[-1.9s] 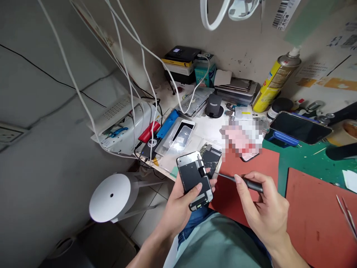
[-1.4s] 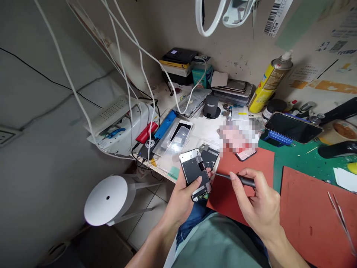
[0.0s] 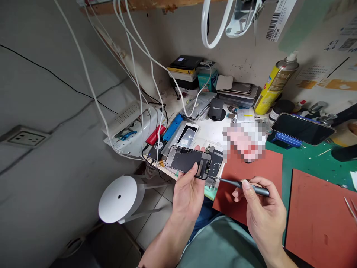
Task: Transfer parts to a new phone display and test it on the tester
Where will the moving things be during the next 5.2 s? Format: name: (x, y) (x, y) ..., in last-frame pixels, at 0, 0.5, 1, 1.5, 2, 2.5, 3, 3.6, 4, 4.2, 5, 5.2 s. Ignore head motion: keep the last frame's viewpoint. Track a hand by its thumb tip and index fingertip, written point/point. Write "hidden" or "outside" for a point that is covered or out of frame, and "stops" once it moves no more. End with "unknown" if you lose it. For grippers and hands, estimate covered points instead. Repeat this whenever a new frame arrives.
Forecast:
dark gray screwdriver: (245, 186) (245, 187) (244, 188) (243, 189) (245, 197) (246, 199) (247, 197) (249, 197) (248, 195) (247, 194) (252, 194) (252, 187)
right hand: (244, 184)/(249, 183) (242, 187)/(249, 185) (238, 191)/(247, 187) (239, 192)/(246, 187) (239, 202)/(247, 192) (239, 201)/(247, 195) (240, 202)/(249, 193) (242, 200)/(250, 193) (242, 198)/(250, 191) (242, 197)/(250, 190) (243, 196)/(257, 185) (245, 188)/(257, 180)

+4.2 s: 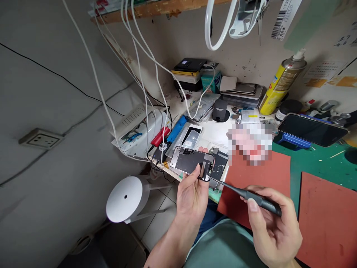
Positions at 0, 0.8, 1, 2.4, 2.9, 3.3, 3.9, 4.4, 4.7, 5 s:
phone display assembly: (192, 164) (193, 163) (190, 163) (217, 176) (229, 186) (250, 202) (255, 200) (255, 198) stops
dark gray screwdriver: (253, 198) (259, 198) (258, 191) hidden outside stops
left hand: (198, 165)/(189, 151) (199, 165)/(190, 151) (196, 165)/(186, 151) (220, 176)/(224, 171) (221, 172)/(238, 175) (242, 185)/(246, 181) (252, 197)/(239, 175) (249, 191)/(248, 185) (248, 190)/(250, 188) (258, 189)/(259, 197)
right hand: (248, 200)/(256, 193) (248, 199)/(263, 188) (250, 192)/(263, 183) unknown

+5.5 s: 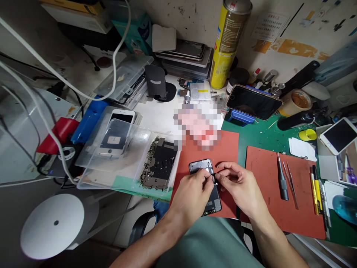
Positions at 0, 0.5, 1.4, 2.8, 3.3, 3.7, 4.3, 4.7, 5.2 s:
right hand: (219, 174)/(216, 169) (217, 173)/(214, 168) (219, 173)/(218, 174) (219, 178)/(218, 176) (218, 190)/(212, 181) (221, 190)/(216, 186) (218, 185)/(217, 181) (219, 181)/(219, 175) (222, 177)/(220, 171)

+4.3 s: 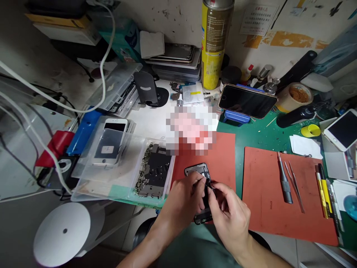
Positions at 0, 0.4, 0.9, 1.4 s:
right hand: (214, 191)/(213, 187) (214, 187)/(214, 181) (218, 182)/(215, 176) (217, 181)/(215, 175)

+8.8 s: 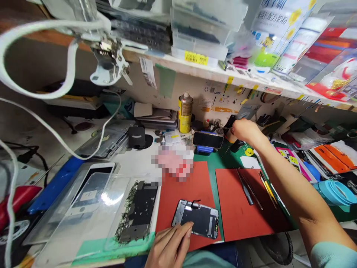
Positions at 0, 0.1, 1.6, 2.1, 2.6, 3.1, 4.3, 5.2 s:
flat metal pry tool: (228, 128) (232, 129) (216, 218) (213, 217) (210, 215) stops
left hand: (186, 237)/(193, 228) (186, 235)/(194, 228) (178, 221)/(192, 208) (182, 223)/(192, 211) (182, 224)/(191, 211) (180, 223)/(190, 210) stops
right hand: (231, 132)/(235, 129) (237, 130)/(240, 131) (227, 223)/(221, 222) (221, 223)/(214, 220) (221, 223)/(212, 218) stops

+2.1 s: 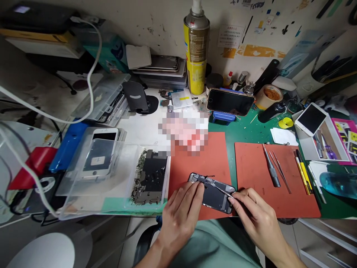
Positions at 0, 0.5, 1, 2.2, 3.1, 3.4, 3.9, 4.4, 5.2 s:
flat metal pry tool: (228, 194) (224, 192) (225, 194) (224, 193) (224, 193) (222, 192) (222, 192) (221, 192) (268, 165)
right hand: (236, 201)/(229, 197) (237, 201)/(227, 197) (237, 202)/(229, 197) (236, 202)/(226, 195) (236, 202)/(227, 196) (235, 200)/(225, 195) (236, 201)/(225, 194) (233, 200)/(224, 194) (286, 182)/(277, 175)

